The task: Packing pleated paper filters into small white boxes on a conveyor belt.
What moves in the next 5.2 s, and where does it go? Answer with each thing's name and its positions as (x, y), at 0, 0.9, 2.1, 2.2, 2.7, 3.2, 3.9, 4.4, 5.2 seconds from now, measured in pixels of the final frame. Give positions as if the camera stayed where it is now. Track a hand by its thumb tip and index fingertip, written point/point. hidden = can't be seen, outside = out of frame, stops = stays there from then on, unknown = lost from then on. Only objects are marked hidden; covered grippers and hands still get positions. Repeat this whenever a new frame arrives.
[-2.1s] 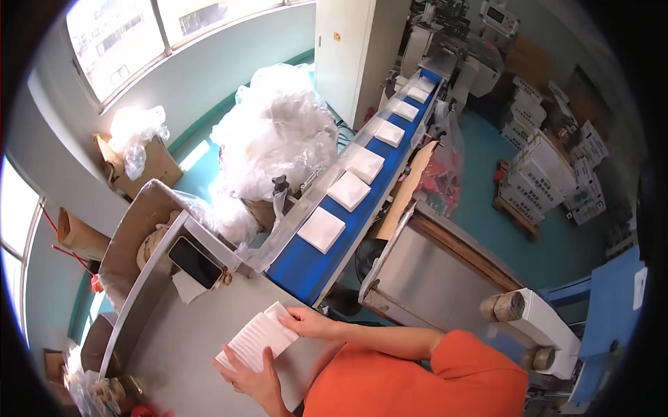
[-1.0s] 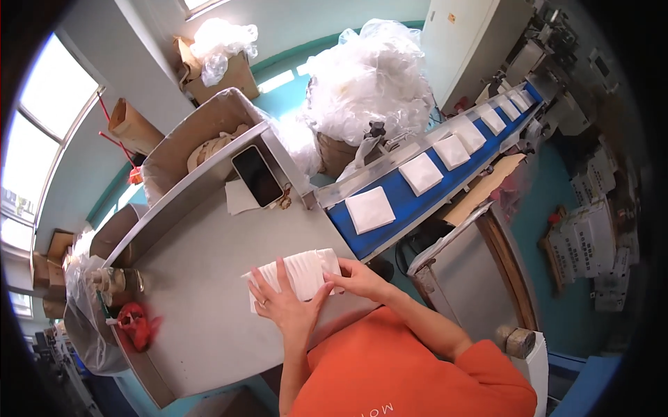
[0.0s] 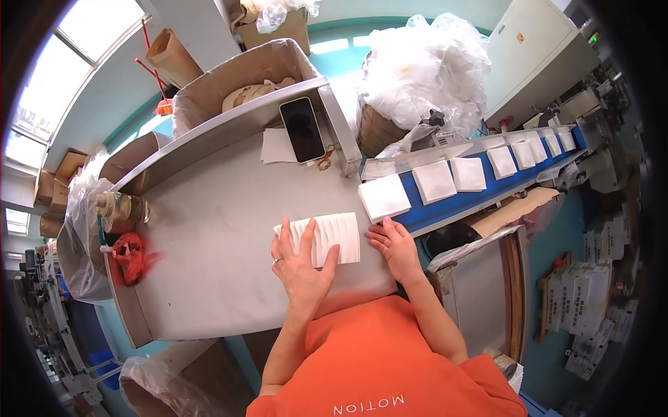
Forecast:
short stack of folded white paper: (319, 240) (320, 241) (316, 239) (319, 239) (313, 241) (331, 239) (325, 234) (324, 235) (338, 236)
folded white paper pack: (384, 198) (471, 171) hidden hidden hidden hidden hidden hidden hidden
folded white paper pack: hidden hidden (363, 238) (379, 219) (405, 194) (405, 194) hidden hidden hidden
folded white paper pack: hidden hidden hidden hidden (365, 239) (419, 194) hidden hidden hidden
folded white paper pack: hidden hidden hidden hidden hidden hidden (364, 236) (484, 172) hidden
left hand: (338, 253)/(308, 222) (349, 256)/(323, 225) (342, 253)/(321, 225) (342, 255)/(323, 226) (340, 254)/(321, 226) (344, 254)/(302, 224) (346, 251)/(312, 215) (340, 252)/(312, 215) (348, 249)/(311, 226)
right hand: (382, 221)/(374, 223) (364, 233)/(355, 234) (366, 238)/(362, 235) (384, 228)/(377, 228) (368, 239)/(364, 237) (362, 231)/(352, 234) (365, 239)/(358, 238) (489, 181)/(500, 180) (374, 238)/(365, 235)

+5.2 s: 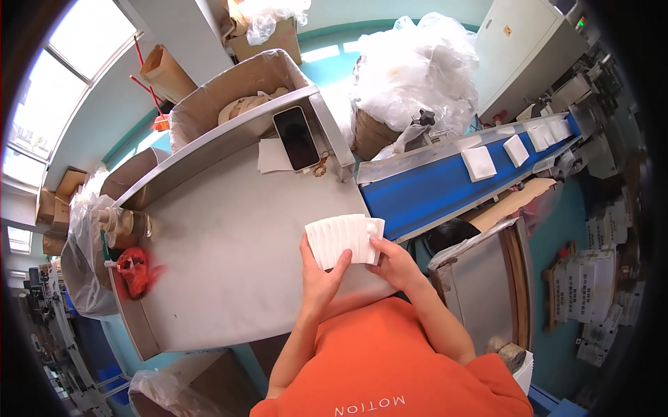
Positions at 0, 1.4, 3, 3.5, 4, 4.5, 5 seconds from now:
left hand: (348, 252)/(310, 231) (354, 251)/(322, 225) (355, 250)/(341, 226) (360, 249)/(346, 226) (369, 221)/(377, 201) (465, 353)/(485, 349) (468, 369)/(486, 368)
right hand: (373, 240)/(364, 237) (361, 233)/(358, 232) (357, 230)/(355, 230) (362, 231)/(353, 230) (413, 252)/(397, 245) unknown

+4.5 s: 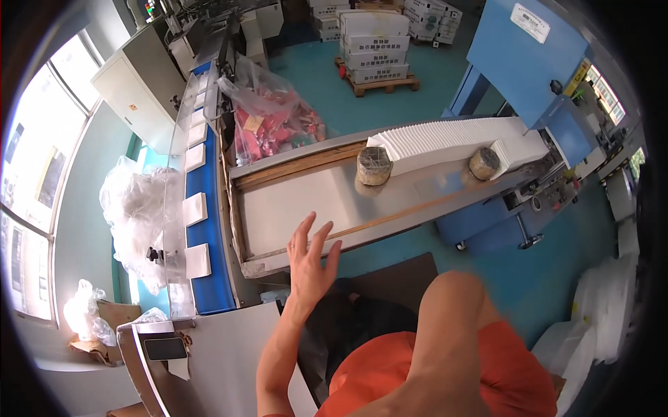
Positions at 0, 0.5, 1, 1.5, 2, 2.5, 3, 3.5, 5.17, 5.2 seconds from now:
long stack of folded white paper: (444, 140) (444, 140) (444, 140) (434, 144) (393, 156) (372, 146) (233, 308) (262, 403) (259, 393) (260, 395)
round tape-wrapped weight: (374, 166) (374, 166) (370, 164) (382, 201) (382, 201) (382, 201) (382, 201) hidden hidden hidden
left hand: (335, 246)/(329, 226) (369, 231)/(370, 210) (378, 184)/(352, 154) (360, 171)/(350, 166) (337, 166)/(313, 173) (324, 166)/(300, 167) (232, 381)/(218, 381) outside outside outside

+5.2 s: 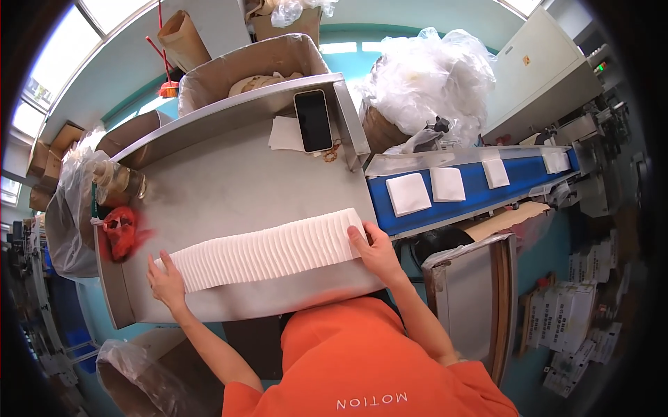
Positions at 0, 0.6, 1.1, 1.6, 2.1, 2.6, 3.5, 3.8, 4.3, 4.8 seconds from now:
long stack of folded white paper: (266, 253) (269, 252) (271, 250) (269, 251) (270, 249) (269, 248) (275, 247) (279, 245) stops
folded white paper pack: hidden (357, 234) (383, 208) (440, 185) (440, 185) (440, 185) hidden hidden hidden hidden
folded white paper pack: hidden hidden hidden (379, 219) (437, 186) (437, 186) hidden hidden hidden hidden
folded white paper pack: hidden hidden hidden hidden (371, 235) (432, 185) hidden hidden hidden hidden
folded white paper pack: hidden hidden hidden hidden hidden hidden hidden (379, 212) (441, 184) (441, 184)
folded white paper pack: hidden hidden hidden hidden hidden hidden hidden hidden (366, 241) (433, 184)
left hand: (163, 253)/(147, 256) (167, 250)/(152, 253) (170, 248)/(155, 250) (172, 247)/(157, 250) (176, 246)/(159, 250) (178, 245)/(161, 248) (185, 241)/(167, 243) (188, 241)/(169, 243) (189, 242)/(170, 244) (196, 239)/(176, 240)
right hand: (358, 227)/(355, 227) (360, 227)/(353, 228) (381, 220)/(375, 221) (381, 226)/(373, 225) (370, 234)/(364, 230) (365, 234)/(357, 233) (354, 230)/(347, 229) (378, 226)/(370, 225) (363, 240)/(355, 237) (362, 235)/(351, 235)

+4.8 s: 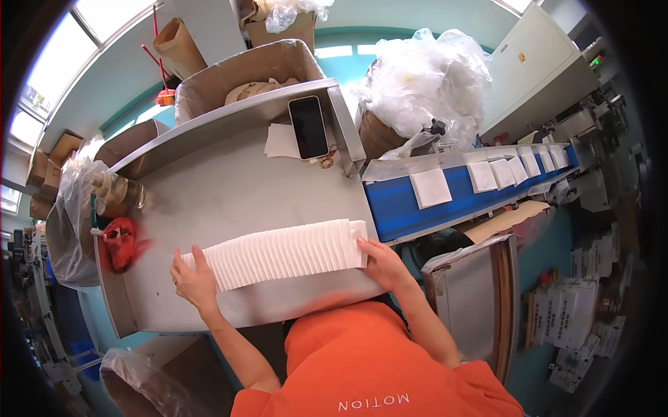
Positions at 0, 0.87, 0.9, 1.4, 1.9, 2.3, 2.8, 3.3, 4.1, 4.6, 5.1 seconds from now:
long stack of folded white paper: (279, 254) (292, 253) (292, 253) (291, 252) (280, 251) (273, 253) (269, 251) (272, 251) (286, 246) (293, 242) (291, 242)
folded white paper pack: hidden hidden hidden hidden hidden (377, 235) (425, 192) (425, 192) hidden hidden hidden
left hand: (195, 250)/(175, 251) (205, 252)/(185, 250) (206, 252)/(186, 250) (205, 251)/(185, 248) (170, 259)/(174, 251) (169, 262)/(179, 256) (179, 260)/(184, 258) (177, 261)/(184, 256) (205, 257)/(191, 251) (215, 252)/(197, 241) (218, 252)/(198, 242)
right hand: (359, 241)/(349, 242) (374, 229)/(369, 229) (366, 233)/(362, 231) (374, 229)/(369, 228) (365, 241)/(359, 235) (377, 235)/(370, 231) (360, 243)/(352, 243) (356, 232)/(347, 233) (359, 232)/(354, 233) (357, 238)/(357, 236) (371, 238)/(360, 240)

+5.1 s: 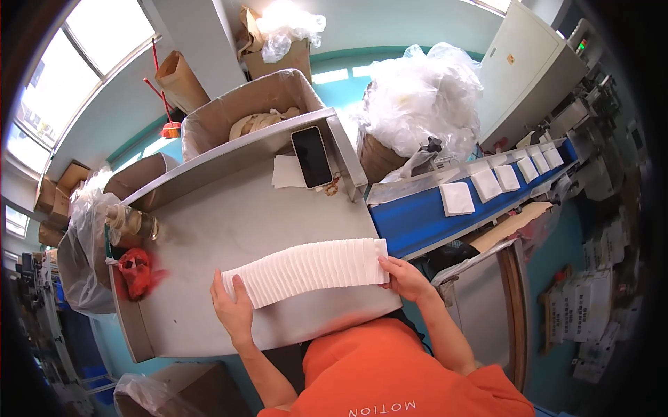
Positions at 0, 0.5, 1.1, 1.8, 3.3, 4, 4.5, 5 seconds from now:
long stack of folded white paper: (304, 267) (302, 267) (305, 268) (307, 266) (319, 266) (319, 265) (315, 266) (310, 264)
folded white paper pack: hidden hidden hidden hidden (402, 223) (472, 189) (472, 189) hidden
folded white paper pack: hidden hidden hidden hidden hidden hidden (386, 240) (404, 216)
left hand: (234, 279)/(214, 270) (239, 273)/(220, 266) (244, 273)/(224, 266) (250, 273)/(228, 264) (262, 274)/(239, 264) (275, 276)/(246, 261) stops
right hand: (380, 257)/(369, 260) (361, 252)/(359, 249) (366, 252)/(358, 253) (364, 240)/(358, 241) (399, 240)/(388, 243) (367, 253)/(368, 247) (383, 251)/(375, 251) (372, 257)/(367, 252)

